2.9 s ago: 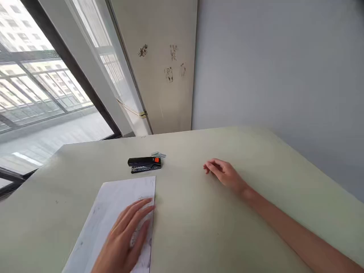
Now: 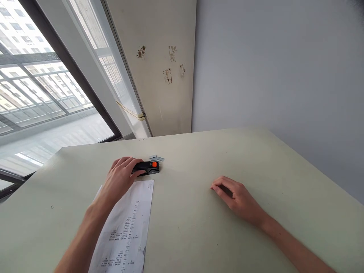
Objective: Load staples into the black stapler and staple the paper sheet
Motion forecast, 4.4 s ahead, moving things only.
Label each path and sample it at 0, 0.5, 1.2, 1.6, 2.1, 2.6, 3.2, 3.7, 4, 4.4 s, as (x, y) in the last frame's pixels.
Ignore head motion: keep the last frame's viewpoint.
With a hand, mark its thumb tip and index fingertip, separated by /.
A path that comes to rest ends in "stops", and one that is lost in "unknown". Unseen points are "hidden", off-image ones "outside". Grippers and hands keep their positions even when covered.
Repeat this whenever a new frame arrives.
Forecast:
black stapler with orange button: (142, 167) (184, 185) (212, 199) (211, 198) (213, 199) (218, 195) stops
left hand: (145, 169)/(144, 164) (185, 189)/(184, 179) (202, 207)/(200, 190) (194, 206)/(193, 198) (188, 202)/(190, 201) (187, 201)/(189, 198) (188, 200)/(189, 199) (186, 200)/(188, 200) (179, 200)/(184, 200) (178, 200)/(177, 189)
right hand: (215, 186)/(214, 194) (215, 195)/(210, 182) (213, 209)/(211, 198) (214, 206)/(212, 196) (215, 202)/(211, 196) (221, 197)/(218, 191) (227, 184)/(221, 190) (222, 198)/(220, 192) stops

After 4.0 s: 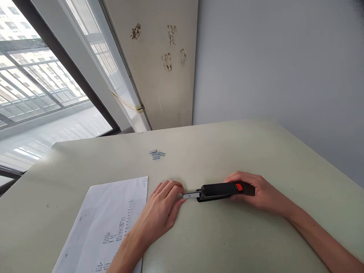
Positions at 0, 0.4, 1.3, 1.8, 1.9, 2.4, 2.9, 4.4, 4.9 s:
silver staple strip: (156, 159) (156, 159) (157, 158) (158, 161) (160, 162) (168, 169) (172, 172) (178, 181) (179, 177)
left hand: (182, 198)/(187, 197) (182, 199)/(179, 187) (157, 160)/(156, 157) (157, 162)/(157, 163) (158, 163)/(158, 164) (167, 169)/(167, 164) (169, 171)/(170, 168) (175, 174)/(181, 175) (176, 172)/(180, 172)

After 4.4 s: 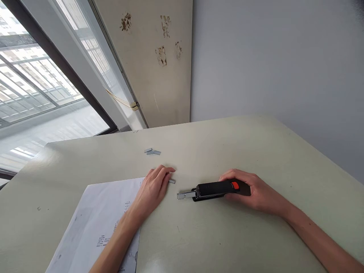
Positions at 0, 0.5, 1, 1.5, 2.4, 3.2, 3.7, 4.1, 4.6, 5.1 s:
silver staple strip: (172, 181) (174, 177) (174, 178) (171, 177) (171, 178) (185, 192) (187, 194) stops
left hand: (170, 175)/(176, 174) (170, 172)/(175, 171) (171, 171)/(174, 172) (171, 180)/(171, 176) (169, 179)/(169, 180) (183, 195)/(185, 194) (185, 196)/(187, 195) (184, 196)/(185, 196) (186, 197)/(185, 197) (187, 197)/(187, 196)

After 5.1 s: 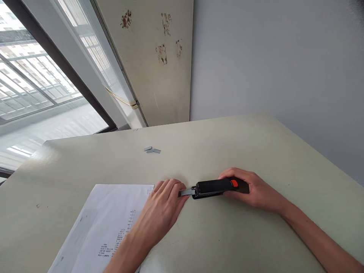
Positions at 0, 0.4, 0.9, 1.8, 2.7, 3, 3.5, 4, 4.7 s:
black stapler with orange button: (221, 187) (221, 187) (221, 186) (221, 187) (220, 187) (221, 187) (221, 190) (221, 193) (217, 201)
silver staple strip: (187, 193) (186, 192) (186, 193) (185, 193) (186, 193) (187, 193) (190, 198) (192, 203) hidden
left hand: (187, 196)/(187, 195) (187, 193)/(188, 194) (188, 195)/(189, 195) (188, 194)/(189, 192) (185, 200)/(184, 194) (183, 195)/(182, 194) (191, 202)/(190, 198) (192, 208)/(191, 204) (196, 215)/(188, 205)
right hand: (225, 192)/(222, 185) (225, 192)/(221, 185) (225, 192)/(222, 185) (225, 192)/(221, 185) (225, 191)/(221, 185) (225, 192)/(220, 184) (223, 195)/(219, 188) (223, 198)/(218, 190) (220, 207)/(213, 200)

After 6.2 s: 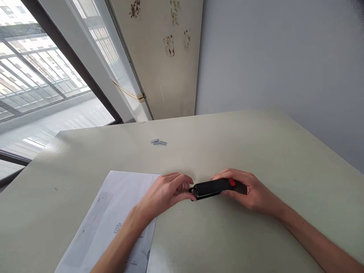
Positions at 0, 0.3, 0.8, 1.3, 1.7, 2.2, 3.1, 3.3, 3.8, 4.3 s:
black stapler with orange button: (218, 187) (217, 186) (215, 186) (218, 185) (222, 183) (227, 183) (235, 184) (235, 184) (234, 183) (213, 189)
printed white paper sheet: (113, 218) (113, 218) (136, 229) (161, 236) (170, 241) (172, 245) (175, 250) stops
left hand: (196, 196)/(190, 189) (150, 182)/(148, 174) (131, 206)/(128, 182) (150, 222)/(148, 196) (175, 234)/(177, 204) (182, 236)/(182, 206) (192, 239)/(188, 207) (191, 239)/(188, 207) (191, 238)/(189, 206) (189, 236)/(187, 205)
right hand: (221, 191)/(215, 184) (220, 189)/(215, 184) (219, 188)/(213, 182) (220, 188)/(214, 182) (223, 186)/(218, 180) (229, 186)/(223, 179) (236, 187)/(229, 179) (235, 186)/(228, 178) (240, 178)/(232, 168) (195, 163)/(188, 156)

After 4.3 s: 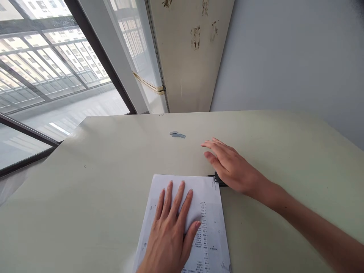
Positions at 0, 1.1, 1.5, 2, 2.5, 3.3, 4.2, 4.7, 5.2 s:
black stapler with orange button: (222, 180) (236, 181) (245, 182) (244, 182) (248, 182) (234, 185) (261, 180) (258, 178) (240, 180)
printed white paper sheet: (184, 223) (185, 226) (185, 226) (189, 227) (192, 228) (193, 228) (192, 227) stops
left hand: (194, 219)/(195, 191) (198, 218)/(197, 188) (204, 226)/(206, 195) (209, 227)/(208, 195) (213, 228)/(210, 195) (212, 226)/(210, 195) (212, 223)/(211, 193) stops
right hand: (206, 154)/(200, 148) (231, 187)/(221, 178) (241, 189)/(230, 178) (238, 188)/(229, 177) (242, 189)/(232, 177) (214, 152)/(212, 151) (208, 159)/(209, 152) (207, 161)/(208, 150) (236, 152)/(225, 147)

